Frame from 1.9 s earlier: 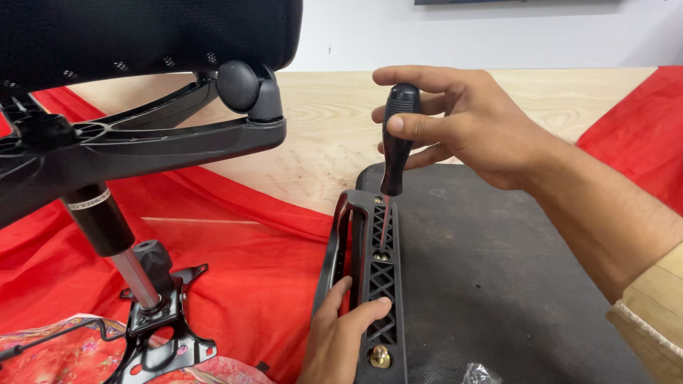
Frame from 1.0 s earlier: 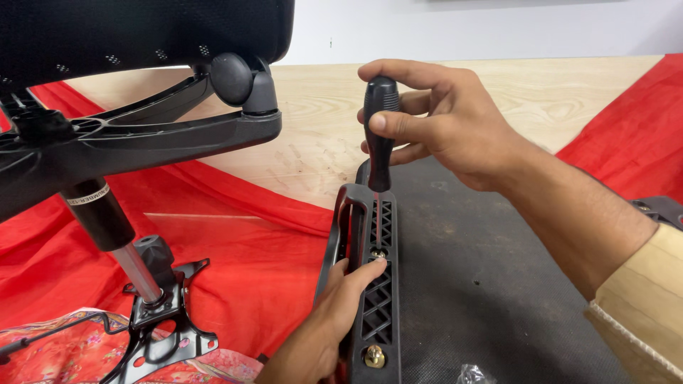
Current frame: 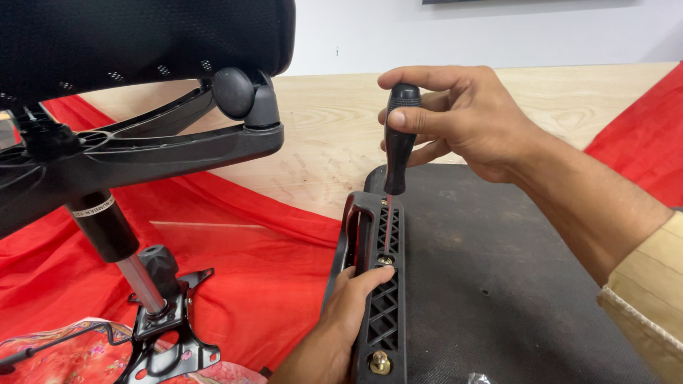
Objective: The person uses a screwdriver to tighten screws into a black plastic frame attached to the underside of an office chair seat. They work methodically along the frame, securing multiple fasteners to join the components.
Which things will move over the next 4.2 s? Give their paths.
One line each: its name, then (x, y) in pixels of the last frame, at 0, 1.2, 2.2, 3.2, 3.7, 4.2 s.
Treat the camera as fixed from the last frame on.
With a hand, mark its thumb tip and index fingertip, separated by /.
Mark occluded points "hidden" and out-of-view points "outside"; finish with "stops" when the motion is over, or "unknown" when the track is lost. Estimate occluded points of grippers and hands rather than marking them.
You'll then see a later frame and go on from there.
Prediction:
black-handled screwdriver: (397, 164) (393, 166) (416, 130) (409, 133) (406, 129) (406, 126)
left hand: (386, 271)/(374, 280) (388, 271)/(369, 277) (387, 212)/(364, 236) stops
right hand: (393, 120)/(381, 83) (377, 130)/(377, 86) (414, 97)/(420, 68) (418, 105)/(413, 71) (405, 94)/(404, 62) (386, 95)/(414, 82)

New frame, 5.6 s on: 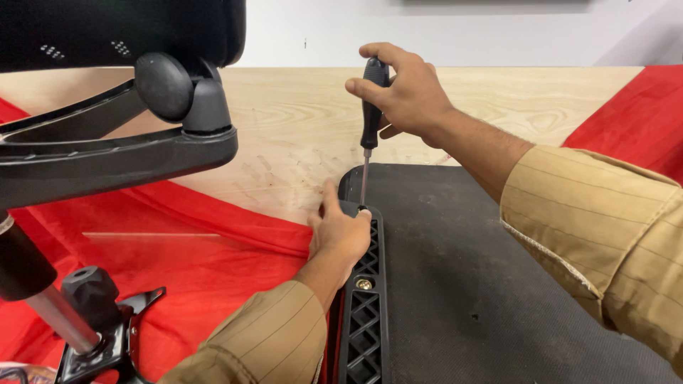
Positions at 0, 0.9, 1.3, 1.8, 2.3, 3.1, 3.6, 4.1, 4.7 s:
left hand: (362, 216)/(326, 192) (361, 210)/(352, 194) stops
right hand: (350, 84)/(361, 53) (356, 86)/(351, 42) (352, 87)/(360, 82) (355, 86)/(361, 65) (382, 83)/(377, 42) (370, 69)/(363, 42) (359, 72)/(363, 46) (340, 90)/(349, 62) (339, 83)/(355, 56)

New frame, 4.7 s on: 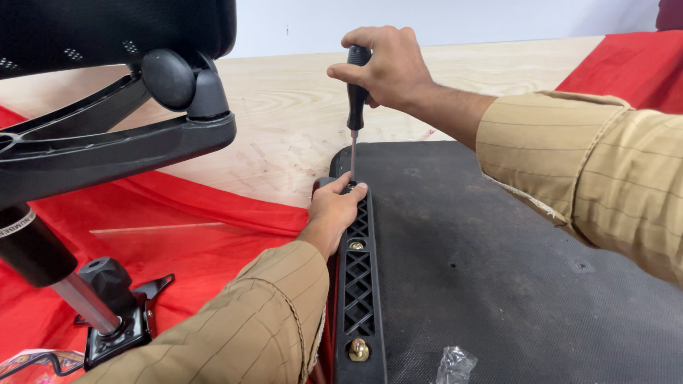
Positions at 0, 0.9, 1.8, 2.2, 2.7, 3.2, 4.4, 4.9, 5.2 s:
right hand: (336, 73)/(349, 47) (341, 65)/(335, 38) (345, 78)/(360, 44) (343, 62)/(339, 44) (342, 71)/(348, 50) (339, 82)/(347, 48) (344, 56)/(341, 41) (341, 64)/(353, 41) (349, 68)/(353, 35)

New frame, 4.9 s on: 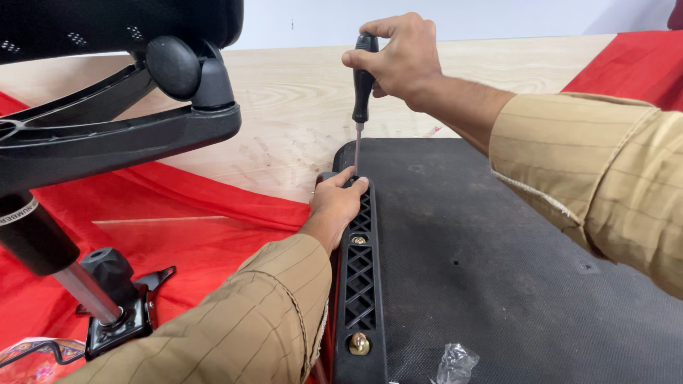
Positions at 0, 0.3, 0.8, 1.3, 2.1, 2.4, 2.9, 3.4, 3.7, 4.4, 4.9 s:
black-handled screwdriver: (362, 102) (363, 103) (365, 104) (372, 99) (357, 109) (360, 107) (368, 108) (357, 106) (364, 107) (361, 107) (352, 86)
left hand: (365, 181)/(354, 169) (364, 183)/(352, 171) (363, 184)/(350, 172) (362, 186)/(321, 179) (363, 206)/(359, 219) (362, 205)/(357, 219) (361, 206)/(358, 218) (361, 206)/(355, 215) (362, 206)/(358, 214) (360, 220)/(357, 235) (394, 369)/(345, 265)
right hand: (348, 58)/(361, 35) (356, 63)/(360, 29) (358, 72)/(355, 37) (367, 68)/(373, 28) (350, 75)/(347, 37) (345, 80)/(364, 43) (370, 69)/(361, 37) (341, 70)/(353, 39) (360, 73)/(357, 41) (347, 73)/(349, 37) (341, 38)/outside

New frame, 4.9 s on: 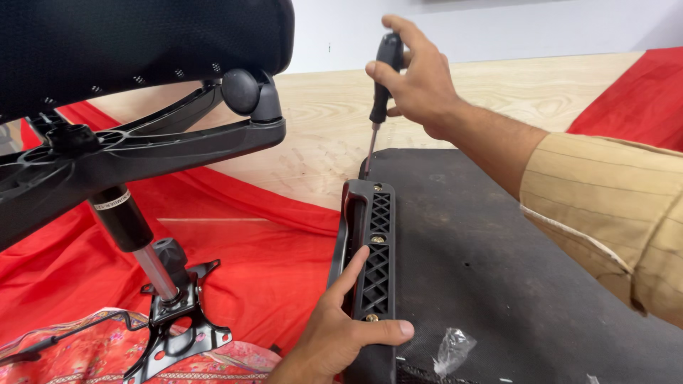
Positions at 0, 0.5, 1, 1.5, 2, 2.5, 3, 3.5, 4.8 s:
black-handled screwdriver: (380, 102) (392, 179) (370, 199) (371, 208) (374, 209) (385, 213) (366, 205) (362, 207) (384, 227)
left hand: (405, 329)/(370, 251) (392, 337)/(376, 292) (373, 327)/(368, 298) (375, 322)/(368, 299) (376, 317)/(367, 298) (381, 307)/(364, 272) (384, 285)/(383, 271) (377, 288)/(377, 282) (392, 294)/(386, 280)
right hand: (371, 65)/(384, 18) (382, 122)/(397, 62) (355, 150)/(361, 83) (355, 163)/(358, 92) (362, 172)/(366, 98) (355, 176)/(376, 107) (380, 149)/(369, 101) (378, 136)/(368, 100) (337, 156)/(352, 102)

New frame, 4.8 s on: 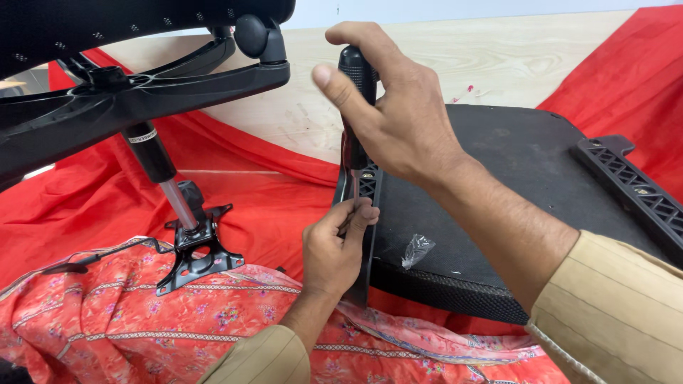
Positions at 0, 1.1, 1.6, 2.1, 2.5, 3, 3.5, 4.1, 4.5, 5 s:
left hand: (370, 209)/(368, 203) (380, 233)/(358, 195) (382, 266)/(345, 199) (386, 279)/(363, 217) (387, 290)/(364, 217) (382, 287)/(362, 218) (384, 288)/(364, 216) stops
right hand: (319, 73)/(332, 35) (367, 76)/(355, 38) (331, 82)/(346, 36) (339, 101)/(358, 33) (351, 67)/(350, 25) (325, 83)/(339, 35) (349, 62)/(338, 22) (343, 62)/(343, 46) (330, 83)/(340, 36) (340, 75)/(334, 30)

